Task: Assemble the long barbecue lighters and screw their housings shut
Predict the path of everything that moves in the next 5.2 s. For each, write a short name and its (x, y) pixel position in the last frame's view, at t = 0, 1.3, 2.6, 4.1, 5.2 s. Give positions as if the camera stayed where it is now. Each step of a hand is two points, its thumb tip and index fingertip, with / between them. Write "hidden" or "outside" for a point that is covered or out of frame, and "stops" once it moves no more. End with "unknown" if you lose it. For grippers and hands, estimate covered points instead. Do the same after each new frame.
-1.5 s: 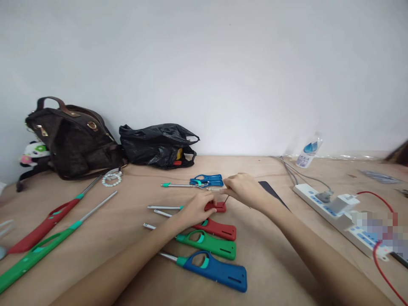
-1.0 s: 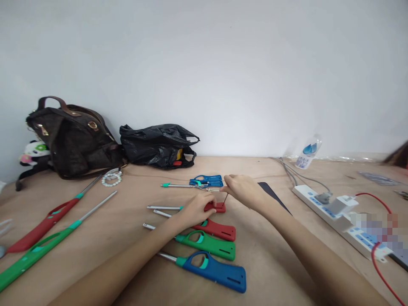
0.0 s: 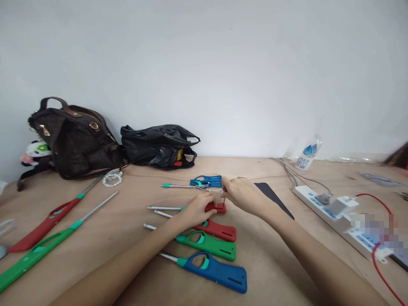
blue lighter housing half: (208, 184) (208, 184) (208, 184) (210, 180) (206, 197)
metal lighter barrel with wires and valve: (181, 185) (181, 185) (181, 185) (188, 183) (185, 173)
left hand: (214, 211)/(216, 210) (214, 212)/(215, 210) (217, 218)/(216, 216) (187, 184)/(192, 186) (191, 174)/(196, 175)
right hand: (224, 191)/(226, 189) (226, 195)/(226, 192) (239, 192)/(236, 190) (224, 180)/(222, 182) (212, 199)/(213, 197)

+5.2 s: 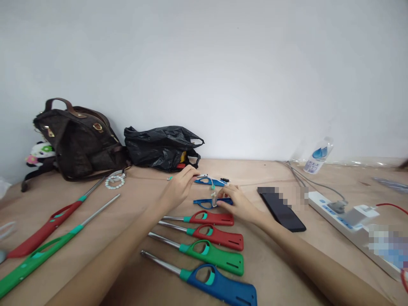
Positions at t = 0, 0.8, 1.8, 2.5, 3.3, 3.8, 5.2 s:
small screwdriver with red handle: hidden (249, 206) (240, 195) (251, 205) stops
metal lighter barrel with wires and valve: (190, 177) (196, 176) (193, 191) (193, 183) (189, 189) (189, 194) (187, 198)
left hand: (196, 178)/(201, 179) (196, 178)/(201, 177) (195, 192)/(199, 192) (195, 184)/(198, 183) (191, 191)/(195, 189) (192, 196)/(196, 194) (191, 199)/(195, 200)
right hand: (217, 205)/(218, 202) (232, 179)/(232, 188) (240, 197)/(242, 192) (214, 206)/(211, 191) (224, 192)/(223, 193) (225, 193)/(219, 195) (224, 192)/(222, 191)

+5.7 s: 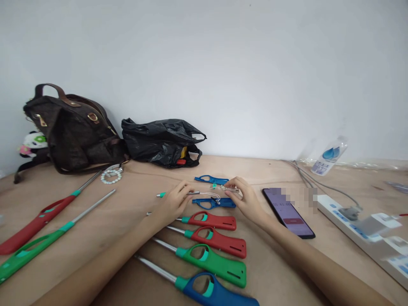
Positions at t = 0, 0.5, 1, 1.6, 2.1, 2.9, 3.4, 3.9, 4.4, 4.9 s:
metal lighter barrel with wires and valve: (186, 194) (186, 193) (185, 197) (186, 199) (186, 199) (191, 198) (195, 202) (190, 192) (186, 197) (186, 201)
left hand: (190, 194)/(194, 196) (192, 194)/(197, 194) (194, 198)/(195, 199) (193, 199)/(194, 202) (193, 198)/(194, 201) (206, 205)/(211, 192) (212, 210)/(214, 195) (196, 193)/(201, 193) (193, 196)/(195, 200) (193, 201)/(196, 202)
right hand: (227, 190)/(226, 189) (227, 192)/(226, 191) (223, 200)/(222, 200) (224, 201)/(224, 203) (226, 197)/(223, 197) (223, 198)/(218, 192) (222, 199)/(217, 192) (227, 192)/(224, 192) (223, 199)/(221, 200) (225, 201)/(223, 204)

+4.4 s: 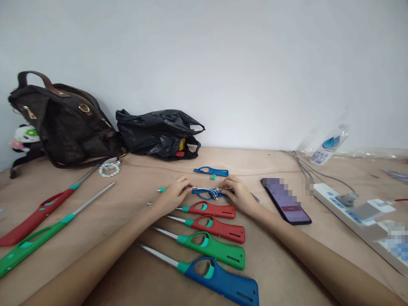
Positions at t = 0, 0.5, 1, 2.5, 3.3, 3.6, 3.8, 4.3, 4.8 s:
blue lighter housing half: (209, 194) (209, 194) (209, 194) (209, 194) (209, 194) (203, 198) (200, 199) (201, 198) (205, 201)
left hand: (192, 188)/(194, 191) (192, 193)/(195, 193) (193, 196)/(193, 198) stops
right hand: (222, 190)/(220, 191) (224, 192)/(222, 194) (225, 196)/(223, 199) (225, 195)/(226, 199) (224, 192)/(221, 191) (207, 197)/(208, 196) (210, 193)/(208, 195) (212, 194)/(207, 198) (214, 194)/(208, 196)

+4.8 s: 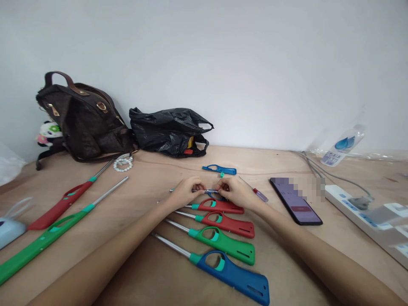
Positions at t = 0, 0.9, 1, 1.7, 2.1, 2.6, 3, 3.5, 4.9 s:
right hand: (222, 191)/(217, 192) (221, 189)/(217, 191) (222, 189)/(217, 191) (211, 192)/(206, 193) (211, 191)/(210, 193) (214, 191)/(212, 193) (213, 191)/(212, 195) (213, 190)/(212, 194) (229, 197)/(229, 196)

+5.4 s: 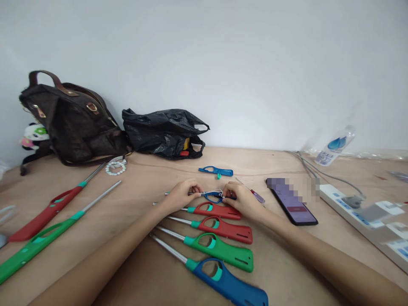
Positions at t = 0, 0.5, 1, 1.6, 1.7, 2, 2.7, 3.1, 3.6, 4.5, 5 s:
left hand: (201, 194)/(202, 195) (200, 193)/(211, 191) stops

